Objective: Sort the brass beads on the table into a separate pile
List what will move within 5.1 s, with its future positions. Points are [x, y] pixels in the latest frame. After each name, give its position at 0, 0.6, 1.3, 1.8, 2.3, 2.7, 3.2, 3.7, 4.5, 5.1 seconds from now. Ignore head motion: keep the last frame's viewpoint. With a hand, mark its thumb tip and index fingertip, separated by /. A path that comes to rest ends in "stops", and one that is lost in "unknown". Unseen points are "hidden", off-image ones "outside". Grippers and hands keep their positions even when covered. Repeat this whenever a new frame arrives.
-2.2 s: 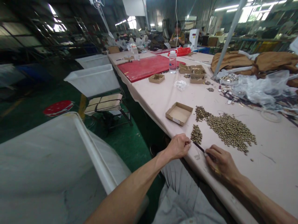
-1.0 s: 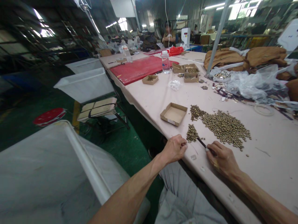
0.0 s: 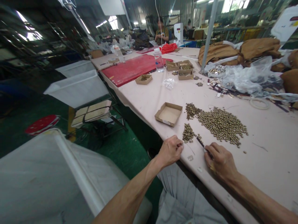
thin black sorting tool: [201, 142] [203, 142] [205, 141] [202, 140] [202, 136] [201, 137] [207, 133] [201, 142] [197, 138] [196, 134]
right hand: [208, 153]/[205, 151] [209, 152]/[208, 153] [210, 149]/[209, 150] [209, 150]/[207, 149] [209, 146]/[206, 144] [210, 146]/[206, 144] [214, 142]/[211, 140] [211, 149]/[208, 148] [202, 145]/[201, 145] [202, 144]/[199, 142]

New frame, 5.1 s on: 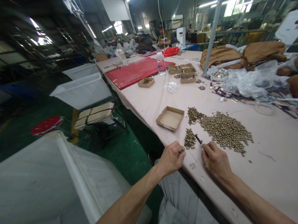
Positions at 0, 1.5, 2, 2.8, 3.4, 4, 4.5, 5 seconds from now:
thin black sorting tool: [199, 141] [200, 153] [202, 151] [202, 146] [203, 144] [200, 145] [198, 141] [199, 139]
right hand: [205, 151]/[202, 149] [209, 162]/[206, 158] [209, 161]/[206, 156] [208, 157]/[207, 155] [209, 154]/[207, 152] [208, 154]/[205, 152] [204, 149]/[202, 147] [204, 148]/[203, 146]

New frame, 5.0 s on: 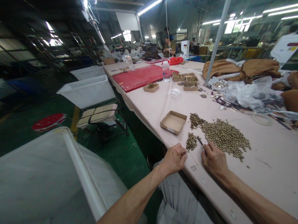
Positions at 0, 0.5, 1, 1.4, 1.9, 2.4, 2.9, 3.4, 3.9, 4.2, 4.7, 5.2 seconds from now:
thin black sorting tool: [201, 142] [203, 137] [200, 141] [197, 140] [195, 137] [196, 134] [198, 132] [198, 133] [192, 136] [192, 136] [196, 130] [192, 138]
right hand: [205, 151]/[204, 149] [208, 145]/[206, 144] [209, 148]/[206, 145] [204, 146]/[202, 144] [202, 144]/[200, 143] [202, 142]/[200, 141] [203, 139]/[202, 140] [205, 140]/[202, 137] [200, 140]/[196, 139] [201, 141]/[197, 138] [203, 137]/[201, 135] [204, 143]/[197, 141]

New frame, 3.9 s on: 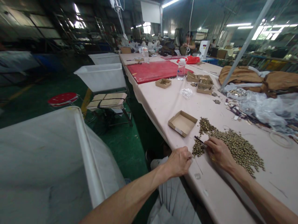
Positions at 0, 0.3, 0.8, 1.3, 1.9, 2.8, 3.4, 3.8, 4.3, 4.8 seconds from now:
thin black sorting tool: [200, 141] [200, 141] [206, 136] [200, 143] [201, 141] [209, 153] [205, 149] [204, 144] [203, 143] [208, 138]
right hand: [209, 147]/[204, 145] [209, 147]/[205, 144] [213, 144]/[210, 141] [213, 151]/[205, 147] [209, 148]/[206, 145] [218, 163]/[215, 159] [212, 157]/[209, 154] [211, 153]/[209, 151] [209, 152]/[207, 149] [212, 146]/[211, 143]

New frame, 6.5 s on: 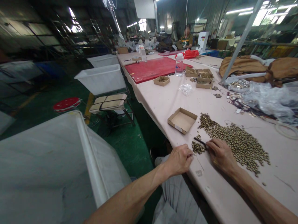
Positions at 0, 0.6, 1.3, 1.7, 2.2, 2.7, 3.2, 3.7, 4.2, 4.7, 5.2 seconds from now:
thin black sorting tool: [200, 141] [200, 139] [202, 137] [202, 138] [202, 136] [206, 140] [211, 153] [207, 147] [205, 143] [205, 141] [208, 158]
right hand: [211, 149]/[206, 145] [212, 147]/[206, 143] [215, 145]/[208, 141] [216, 144]/[208, 140] [214, 143]/[208, 139] [215, 149]/[212, 145] [220, 165]/[218, 160] [216, 156]/[213, 153] [212, 153]/[210, 150] [212, 149]/[209, 147] [219, 170]/[215, 164]

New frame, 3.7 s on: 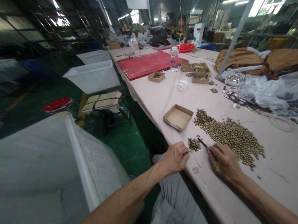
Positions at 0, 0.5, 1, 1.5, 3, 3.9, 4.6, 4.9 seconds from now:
thin black sorting tool: [203, 144] [201, 141] [201, 138] [204, 155] [205, 143] [201, 139] [200, 144] [202, 143]
right hand: [212, 154]/[209, 150] [209, 150]/[206, 147] [208, 147]/[206, 144] [215, 167]/[211, 162] [212, 156]/[209, 153] [209, 149]/[206, 146] [208, 156]/[205, 153] [209, 153]/[206, 150]

